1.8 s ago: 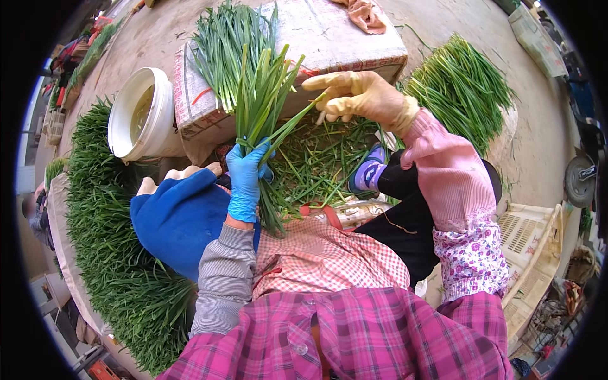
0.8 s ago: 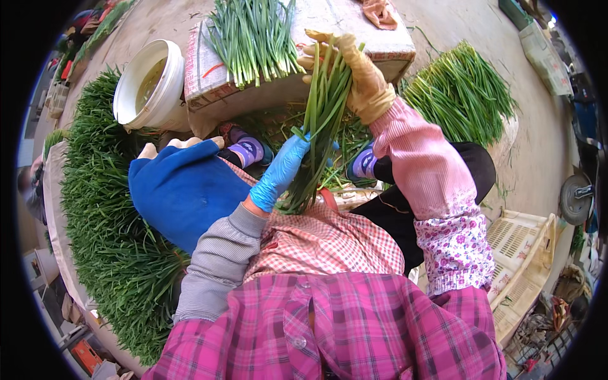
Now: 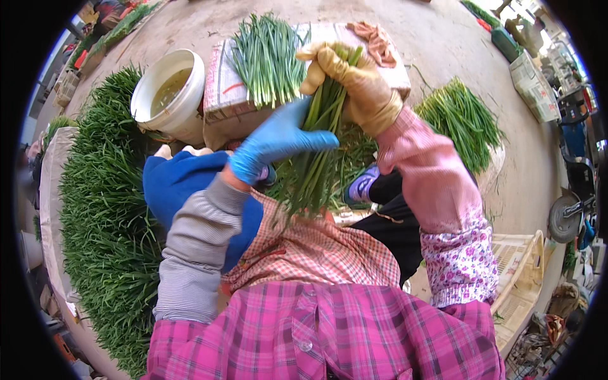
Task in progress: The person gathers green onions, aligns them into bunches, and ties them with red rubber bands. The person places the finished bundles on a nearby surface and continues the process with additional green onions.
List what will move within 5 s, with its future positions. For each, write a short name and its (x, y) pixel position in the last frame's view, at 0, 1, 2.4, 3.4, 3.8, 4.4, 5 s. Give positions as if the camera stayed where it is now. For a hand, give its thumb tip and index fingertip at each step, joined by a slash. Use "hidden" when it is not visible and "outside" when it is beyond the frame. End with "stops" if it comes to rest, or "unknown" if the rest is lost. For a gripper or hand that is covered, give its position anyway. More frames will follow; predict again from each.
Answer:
small bunch of green onions: (319, 128) (332, 171) (275, 158) (199, 230) (199, 231) (207, 228) (219, 230)
left hand: (332, 130)/(328, 103) (355, 160)/(359, 156) (248, 210)/(237, 159) (209, 243)/(215, 244) (210, 242)/(217, 246) (218, 248)/(217, 237) (227, 251)/(225, 246)
right hand: (326, 52)/(302, 57) (321, 77)/(299, 78) (243, 198)/(241, 170) (268, 172)/(260, 169) (267, 190)/(258, 173) (306, 162)/(296, 155) (282, 125)/(273, 135)

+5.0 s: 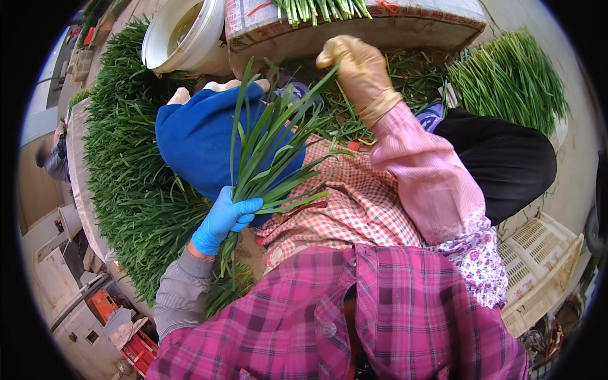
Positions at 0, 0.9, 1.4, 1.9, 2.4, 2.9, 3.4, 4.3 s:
small bunch of green onions: (252, 176) (255, 177) (244, 171) (255, 174) (257, 175) outside outside (307, 1)
left hand: (261, 201)/(260, 193) (265, 199)/(260, 193) (257, 183)/(264, 190) (265, 189)/(263, 193) (268, 196)/(264, 194) outside outside outside
right hand: (328, 47)/(316, 59) (305, 104)/(308, 104) (327, 157)/(309, 119) (294, 80)/(288, 79) (298, 88)/(299, 83) (375, 28)/(372, 26) (313, 8)/outside (340, 47)/(345, 30)

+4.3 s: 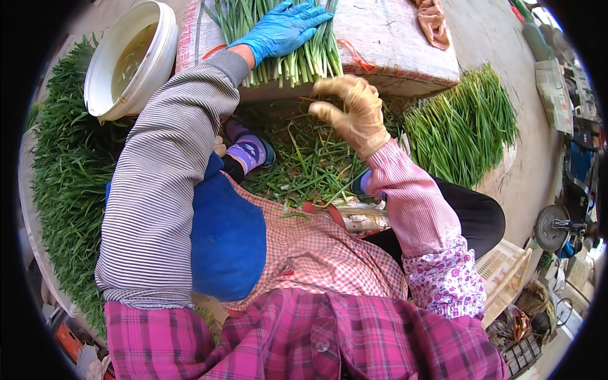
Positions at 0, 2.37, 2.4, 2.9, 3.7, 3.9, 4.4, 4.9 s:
thick bunch of green onions: hidden (447, 140) (447, 143) (474, 151) (475, 122) (398, 125) (358, 138) (302, 118)
left hand: (314, 31)/(327, 13) (289, 30)/(306, 14) (289, 30)/(306, 14) (289, 29)/(305, 14) (446, 172)/(475, 62) (386, 171)/(389, 110) (325, 171)/(323, 163) (295, 164)/(296, 150)
right hand: (312, 110)/(320, 89) (434, 130)/(436, 116) (436, 134)/(437, 121) (490, 136)/(491, 125) (528, 84)/(509, 67) (484, 57)/(467, 48) (457, 73)/(450, 74) (423, 112)/(434, 67)

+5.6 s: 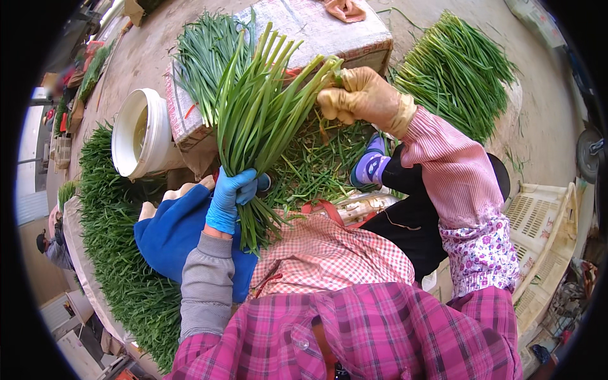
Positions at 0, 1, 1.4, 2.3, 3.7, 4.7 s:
thick bunch of green onions: (252, 135) (246, 136) (255, 137) (276, 123) (275, 145) (266, 146)
left hand: (252, 170)/(256, 167) (248, 169)/(249, 169) (257, 172)/(257, 175) (282, 157)/(263, 138) (278, 167)/(281, 170) (270, 159)/(272, 167)
right hand: (320, 99)/(312, 99) (388, 39)/(380, 38) (352, 60)/(340, 65) (296, 148)/(288, 118) (306, 73)/(294, 54) (342, 37)/(333, 32)

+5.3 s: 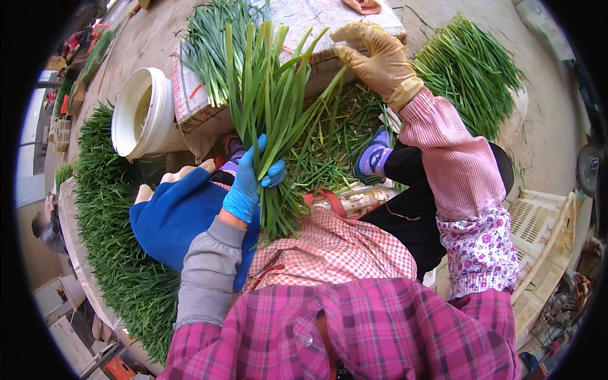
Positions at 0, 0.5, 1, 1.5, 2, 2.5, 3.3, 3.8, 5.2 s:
thick bunch of green onions: (266, 128) (267, 128) (261, 123) (309, 125) (329, 137) (307, 129) (346, 137) (388, 86) (305, 73)
left hand: (256, 135)/(282, 148) (255, 136)/(273, 168) (253, 142)/(265, 170) (311, 166)/(289, 128) (293, 153)/(260, 106) (327, 143)/(328, 124) (348, 161)/(346, 116) (322, 176)/(341, 158) (307, 115)/(323, 119)
right hand: (336, 48)/(334, 39) (333, 44)/(331, 31) (372, 43)/(373, 39) (376, 62)/(319, 33) (349, 37)/(327, 23) (337, 52)/(330, 30) (366, 18)/(325, 8) outside (328, 96)/(328, 99)

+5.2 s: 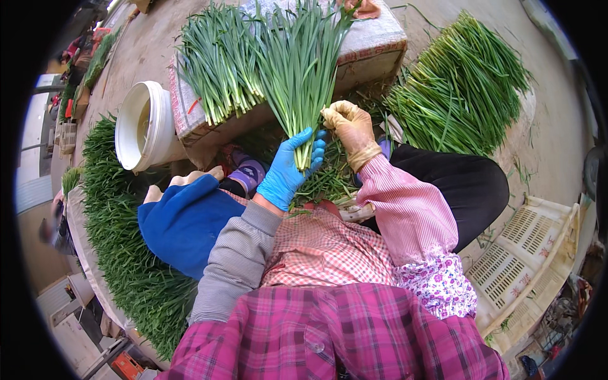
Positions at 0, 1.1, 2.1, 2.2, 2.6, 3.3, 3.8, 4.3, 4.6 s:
thick bunch of green onions: (301, 85) (320, 133) (208, 237) (210, 238) (212, 237) (213, 238) (218, 239) (225, 258) (223, 273)
left hand: (304, 130)/(321, 133) (296, 196)/(290, 159) (219, 265)/(229, 257) (218, 269)/(229, 260) (222, 270)/(231, 260) (223, 271)/(233, 263) (231, 273)/(237, 261) (236, 288)/(235, 281) (240, 299)/(241, 287)
right hand: (324, 111)/(324, 114) (298, 140)/(297, 116) (299, 128)/(296, 117) (284, 144)/(278, 137) (268, 198)/(259, 190) (272, 199)/(257, 194) (273, 205)/(268, 202) (242, 232)/(212, 235) (256, 262)/(232, 264)

